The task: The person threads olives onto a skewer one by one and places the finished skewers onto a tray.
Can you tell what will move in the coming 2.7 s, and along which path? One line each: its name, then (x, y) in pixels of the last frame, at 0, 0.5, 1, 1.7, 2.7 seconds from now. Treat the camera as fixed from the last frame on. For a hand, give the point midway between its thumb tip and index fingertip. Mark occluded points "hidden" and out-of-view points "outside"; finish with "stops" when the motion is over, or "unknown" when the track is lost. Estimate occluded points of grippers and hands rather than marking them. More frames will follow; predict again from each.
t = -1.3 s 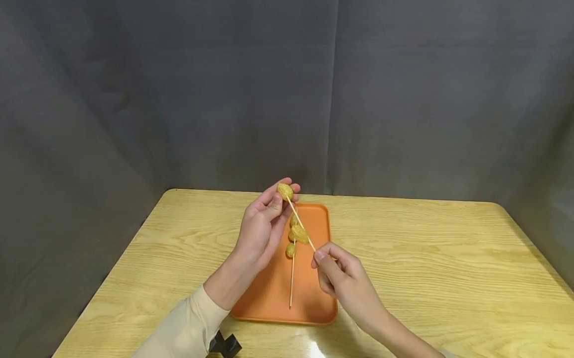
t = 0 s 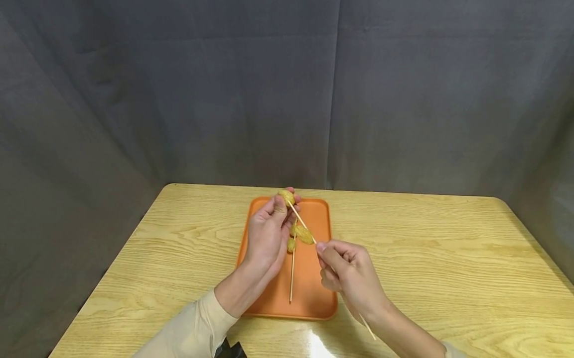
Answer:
wooden skewer with olive: (314, 241) (313, 241) (315, 234) (320, 234) (321, 231)
green olive: (286, 197) (288, 200) (301, 208) (306, 211) (310, 206)
left hand: (289, 191) (290, 195) (302, 201) (306, 204) (278, 197)

